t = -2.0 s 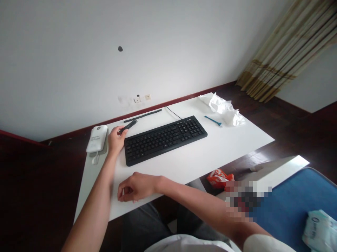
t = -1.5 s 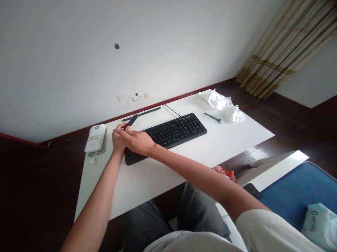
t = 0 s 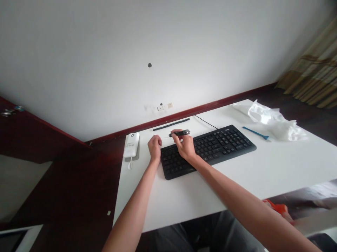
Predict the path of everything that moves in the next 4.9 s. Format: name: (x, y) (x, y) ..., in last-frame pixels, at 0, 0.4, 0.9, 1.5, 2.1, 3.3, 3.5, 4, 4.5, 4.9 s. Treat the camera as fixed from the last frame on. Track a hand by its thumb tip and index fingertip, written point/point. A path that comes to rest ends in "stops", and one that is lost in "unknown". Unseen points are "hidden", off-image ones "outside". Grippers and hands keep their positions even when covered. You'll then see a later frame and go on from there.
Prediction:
black keycap puller tool: (181, 133) (177, 133) (176, 132) (172, 134) (169, 137) (161, 144) (161, 146) (167, 141) (178, 129) (182, 126)
left hand: (158, 136)/(160, 144) (156, 137)/(159, 142) (158, 154)/(160, 152) (161, 154)/(164, 155) (158, 153)/(162, 154) (156, 155)/(160, 155) (160, 156)/(161, 155) (163, 157)/(163, 154) stops
right hand: (173, 134)/(171, 134) (170, 136)/(171, 139) (170, 135)/(170, 140) (166, 141)/(167, 138) (164, 146)/(163, 142) (159, 152)/(159, 152) (160, 154)/(159, 154) (164, 150)/(163, 151) (172, 136)/(171, 135) (176, 132)/(176, 132)

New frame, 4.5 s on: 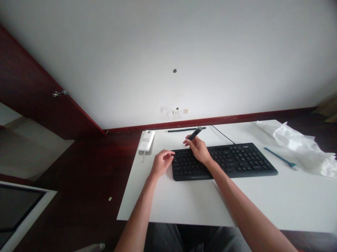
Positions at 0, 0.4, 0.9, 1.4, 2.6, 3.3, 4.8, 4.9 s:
black keycap puller tool: (194, 134) (199, 133) (202, 132) (202, 131) (202, 131) (201, 132) (192, 136) (189, 138)
small black keycap: (173, 154) (175, 156) (171, 144) (169, 135) stops
left hand: (173, 156)/(175, 154) (174, 158)/(177, 156) (167, 148)/(168, 148) (169, 136)/(172, 136) (169, 135)/(171, 134) (169, 135)/(170, 133) (175, 159)/(176, 154) (177, 160)/(177, 155)
right hand: (187, 140)/(186, 139) (192, 137)/(191, 137) (195, 134)/(194, 136) (195, 134)/(193, 136) (193, 135)/(193, 136) (193, 135)/(192, 136) (186, 141)/(185, 141) (183, 144)/(182, 143)

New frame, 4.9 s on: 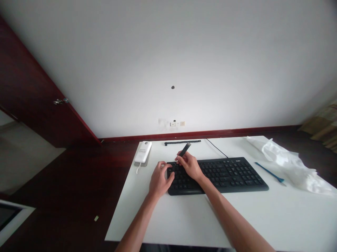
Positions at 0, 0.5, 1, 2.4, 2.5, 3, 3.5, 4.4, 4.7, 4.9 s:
black keycap puller tool: (184, 150) (182, 153) (179, 154) (193, 147) stops
small black keycap: hidden hidden hidden (169, 170) (168, 169) (166, 158) (169, 146) stops
left hand: (172, 172)/(173, 167) (171, 174)/(174, 169) (167, 172)/(170, 167) (172, 171)/(175, 168) (173, 170)/(176, 169) (167, 159)/(169, 158) (169, 148)/(171, 148) stops
right hand: (179, 156)/(178, 155) (176, 159)/(176, 159) (174, 162)/(173, 161) (185, 151)/(184, 150) (185, 151)/(184, 150) stops

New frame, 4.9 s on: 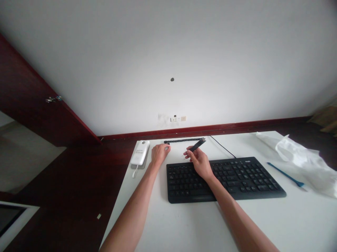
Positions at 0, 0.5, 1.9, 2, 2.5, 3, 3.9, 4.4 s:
black keycap puller tool: (196, 146) (196, 146) (196, 146) (195, 146) (185, 153) (184, 154) (184, 158) (187, 155)
left hand: (169, 148)/(170, 148) (168, 147)/(170, 147) (166, 154)/(170, 155) (168, 164)/(172, 163) (183, 183)/(178, 171) (185, 186)/(178, 172) (176, 180)/(181, 172) (175, 180)/(181, 173)
right hand: (188, 150)/(187, 150) (188, 150)/(187, 150) (187, 151)/(186, 151) (187, 152)/(186, 151) (180, 160)/(179, 159) (180, 163)/(178, 161) (180, 168)/(178, 170) (182, 164)/(180, 163)

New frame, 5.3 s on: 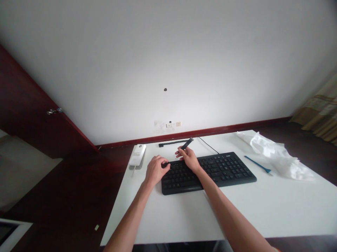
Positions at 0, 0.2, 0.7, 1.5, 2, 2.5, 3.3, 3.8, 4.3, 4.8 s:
black keycap puller tool: (186, 145) (186, 145) (186, 145) (187, 145) (187, 145) (186, 145) (186, 145) (184, 145) (181, 152) (180, 152)
small black keycap: (165, 165) (160, 157) (160, 155) (165, 146) stops
left hand: (168, 164)/(169, 164) (161, 158)/(162, 159) (159, 157)/(160, 152) (166, 148)/(167, 148) (164, 147)/(166, 144) (165, 147)/(166, 143) (165, 155)/(167, 154) (175, 172)/(174, 167) (172, 175)/(173, 167) (173, 176)/(174, 168)
right hand: (179, 148)/(178, 149) (179, 148)/(179, 149) (179, 148)/(178, 149) (179, 147)/(179, 149) (180, 147)/(179, 149) (179, 148)/(179, 149) (179, 148)/(179, 149) (177, 150)/(178, 150) (176, 158)/(175, 157) (176, 159)/(175, 160)

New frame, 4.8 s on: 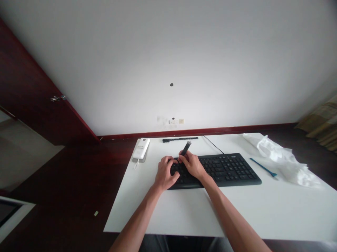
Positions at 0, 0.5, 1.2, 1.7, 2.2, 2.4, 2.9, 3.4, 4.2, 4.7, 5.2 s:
black keycap puller tool: (185, 149) (181, 153) (186, 150) (187, 150) (184, 153) (186, 152) (193, 147) (199, 145) stops
small black keycap: hidden hidden hidden hidden hidden (176, 161) (173, 166) (173, 164) (166, 151) (170, 145) (171, 141)
left hand: (176, 172)/(179, 164) (175, 167)/(179, 165) (175, 167)/(180, 165) (175, 167)/(179, 165) (175, 167)/(179, 165) (175, 167)/(179, 165) (175, 167)/(179, 164) (178, 166)/(178, 164) (166, 153)/(167, 150) (169, 147)/(171, 146) (170, 143)/(172, 142)
right hand: (181, 156)/(179, 156) (179, 160)/(176, 159) (181, 157)/(180, 159) (182, 157)/(181, 159) (180, 160)/(177, 160) (182, 158)/(179, 160) (187, 151)/(186, 151) (192, 148)/(190, 149) (193, 146)/(191, 147) stops

